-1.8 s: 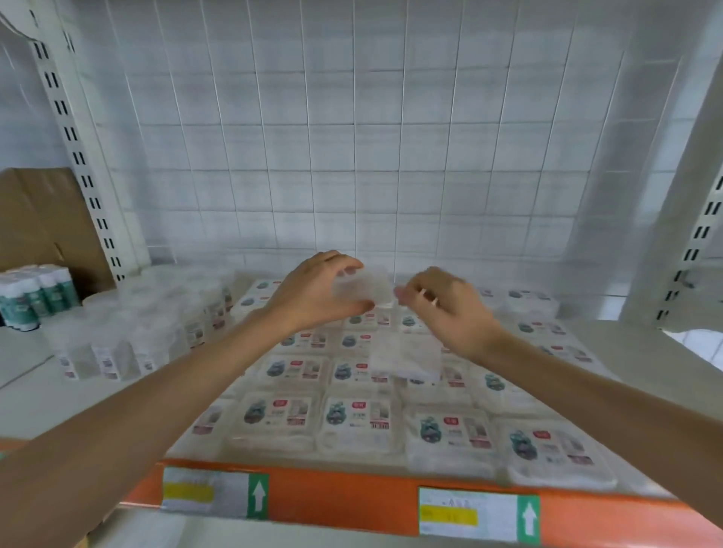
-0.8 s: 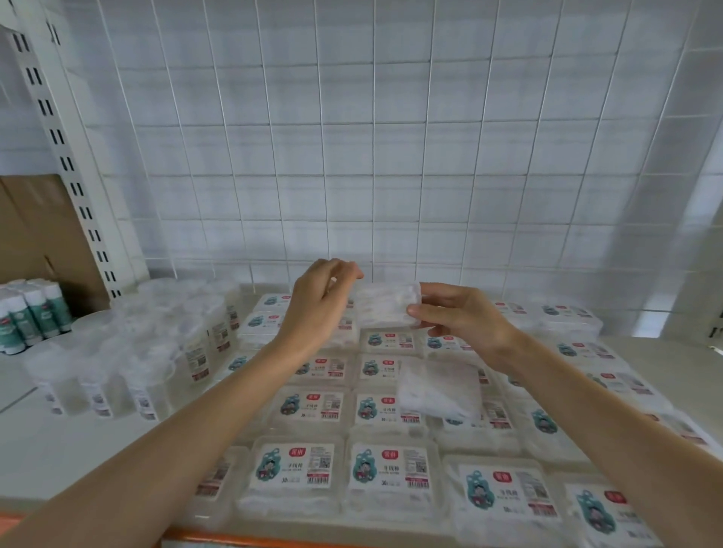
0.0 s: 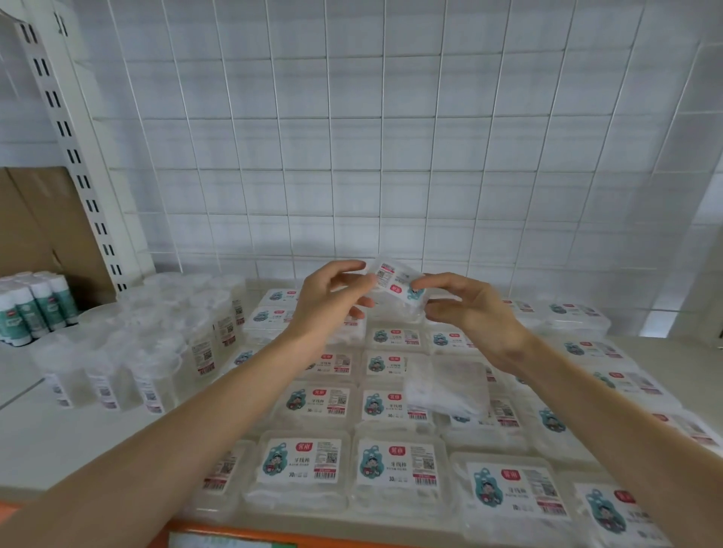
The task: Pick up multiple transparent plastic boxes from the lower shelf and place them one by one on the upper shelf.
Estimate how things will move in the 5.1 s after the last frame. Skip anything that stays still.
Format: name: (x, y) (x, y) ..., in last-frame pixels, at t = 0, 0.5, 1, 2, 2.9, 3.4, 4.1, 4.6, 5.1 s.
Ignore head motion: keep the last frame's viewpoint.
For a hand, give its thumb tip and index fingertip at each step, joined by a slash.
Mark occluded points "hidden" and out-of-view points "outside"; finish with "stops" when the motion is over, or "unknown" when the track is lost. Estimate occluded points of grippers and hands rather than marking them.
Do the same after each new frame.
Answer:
transparent plastic floss box: (395, 286) (403, 300) (414, 292) (395, 328) stops
transparent plastic floss box: (446, 384) (446, 384) (446, 384) (446, 384) (446, 387) (437, 358) (425, 310) (416, 294) (398, 285)
left hand: (373, 276)/(366, 265) (383, 280)/(384, 266) (388, 297)/(387, 286) (371, 312)/(369, 310) (395, 339)/(371, 308) (399, 329)/(378, 302) (408, 303)/(402, 288) (389, 288)/(390, 275) (366, 254)/(375, 274)
right hand: (426, 311)/(413, 289) (412, 300)/(415, 282) (411, 302)/(428, 273) (408, 341)/(408, 319) (410, 362)/(438, 344) (412, 374)/(409, 338) (405, 336)/(409, 270) (438, 274)/(434, 280) (424, 299)/(420, 273)

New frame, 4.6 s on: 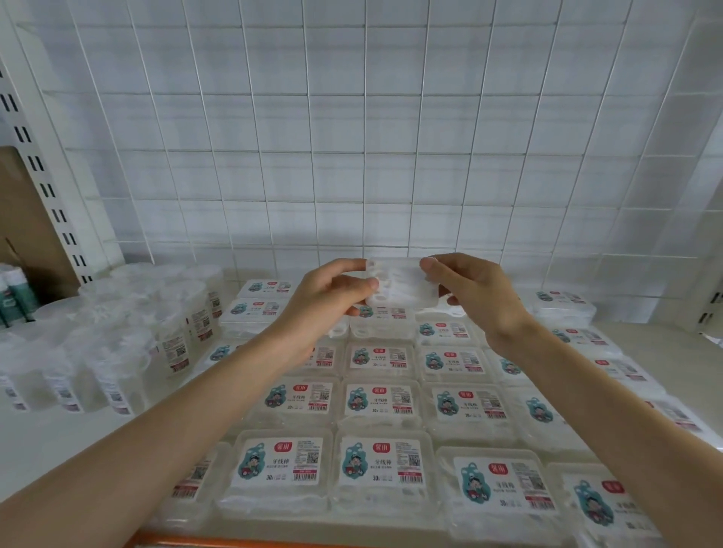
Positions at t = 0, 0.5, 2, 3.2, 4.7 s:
transparent plastic floss box: (402, 284) (383, 274) (382, 296) (448, 293) (455, 330)
left hand: (374, 278)/(374, 263) (349, 242)/(359, 262) (360, 261)/(376, 269) (388, 320)/(386, 311) (395, 340)/(378, 306)
right hand: (425, 262)/(420, 268) (410, 289)/(406, 261) (391, 319)/(386, 271) (454, 309)/(459, 277) (446, 316)/(460, 317)

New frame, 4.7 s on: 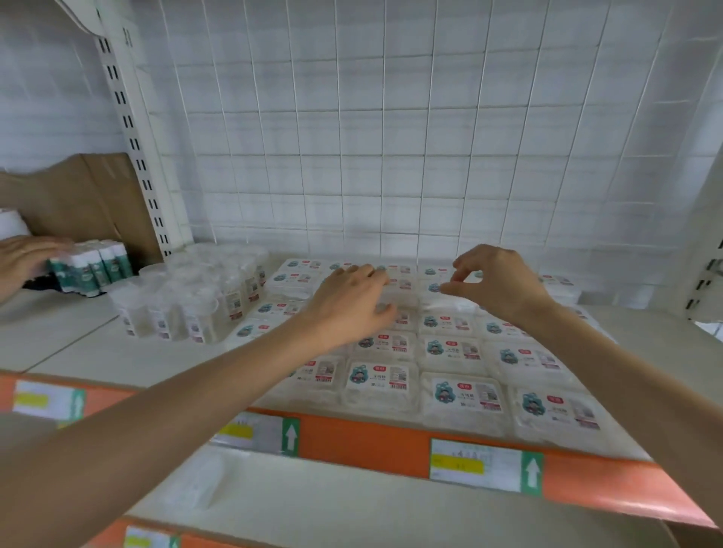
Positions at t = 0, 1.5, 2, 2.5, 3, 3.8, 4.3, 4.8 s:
transparent plastic floss box: hidden (275, 450) (275, 450) (275, 450) (281, 449) (268, 495) outside outside
transparent plastic floss box: hidden (295, 426) (295, 426) (295, 426) (291, 428) (285, 515) outside outside
left hand: (397, 300)/(387, 276) outside/(194, 523) (265, 496)/(266, 438) (281, 453)/(282, 429) (281, 457)/(283, 432) (269, 507)/(270, 459) outside/(266, 521) outside/(224, 536)
right hand: (439, 284)/(452, 286) outside/(294, 511) (317, 467)/(330, 426) (306, 414)/(318, 395) (304, 420)/(316, 399) (305, 496)/(331, 460) outside/(344, 536) outside/(331, 537)

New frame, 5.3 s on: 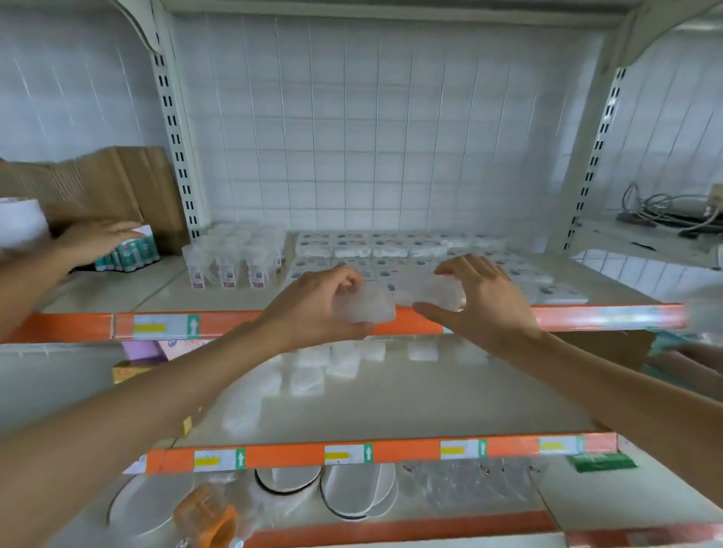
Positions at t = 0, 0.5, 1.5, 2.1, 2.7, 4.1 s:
transparent plastic floss box: (364, 303) (410, 264) stops
transparent plastic floss box: (430, 289) (464, 244) (436, 204) (434, 211) (431, 212) (435, 217)
left hand: (377, 329)/(364, 287) (417, 279)/(408, 251) (428, 207)/(421, 203) (406, 194)/(415, 211) (416, 207)/(414, 207) (417, 214)/(425, 210)
right hand: (417, 307)/(437, 274) (451, 260)/(464, 236) (439, 201)/(444, 195) (445, 208)/(441, 208) (440, 226)/(439, 207) (436, 232)/(438, 202)

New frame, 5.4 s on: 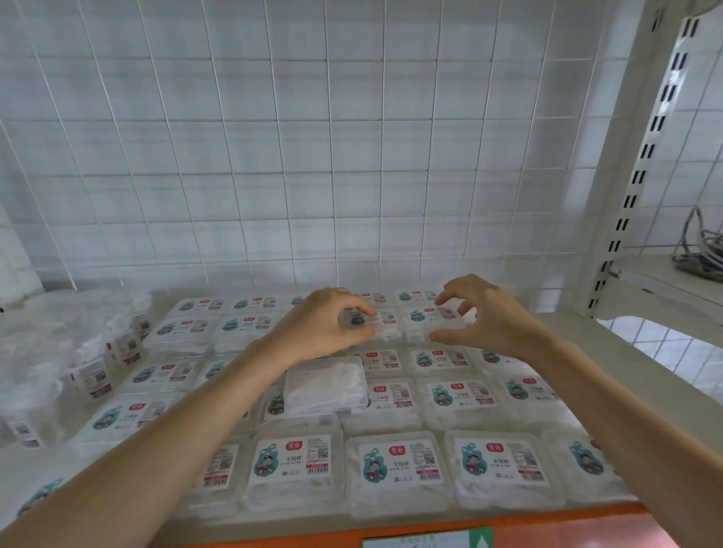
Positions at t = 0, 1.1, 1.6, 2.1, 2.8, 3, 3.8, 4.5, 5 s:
transparent plastic floss box: (325, 386) (325, 386) (328, 358) (364, 281) (376, 277) (370, 282) (374, 293) (375, 288) (368, 300)
left hand: (376, 328)/(376, 313) (344, 288)/(345, 285) (288, 306)/(297, 306) (349, 280)/(340, 271) (328, 254)/(340, 270) (335, 254)/(344, 274) (344, 288)/(358, 267) (356, 287)/(354, 278) (346, 275)/(357, 288)
right hand: (428, 337)/(434, 306) (363, 348)/(367, 323) (345, 382)/(336, 334) (371, 305)/(373, 251) (398, 282)/(402, 259) (391, 291)/(392, 269) (400, 272)/(401, 261) (389, 290)/(398, 265) (372, 325)/(378, 285)

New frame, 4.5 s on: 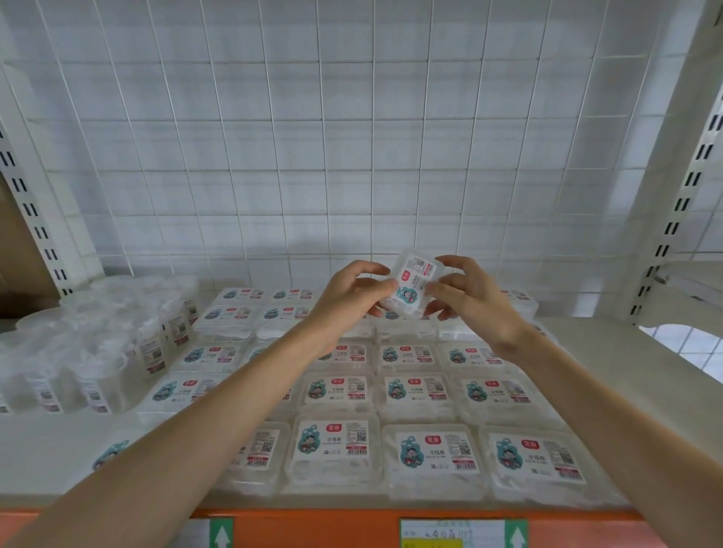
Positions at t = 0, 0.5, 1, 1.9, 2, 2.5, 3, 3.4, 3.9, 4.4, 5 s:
transparent plastic floss box: (411, 284) (405, 296) (446, 268) (534, 320) (534, 319) (531, 319) (527, 323) (527, 323) (527, 323) (527, 323) hidden
left hand: (394, 282)/(390, 274) (384, 270)/(394, 283) (408, 266)/(403, 287) (486, 343)/(471, 306) (487, 343)/(472, 307) (487, 343)/(474, 306) (487, 328)/(464, 288) (453, 337)/(429, 286) outside/(298, 434) outside outside/(231, 520)
right hand: (425, 286)/(434, 262) (408, 319)/(415, 281) (450, 288)/(460, 256) (538, 335)/(541, 308) (537, 334)/(540, 309) (536, 332)/(536, 309) (525, 320)/(536, 281) (488, 338)/(499, 281) (398, 535)/(428, 435) outside outside/(297, 502)

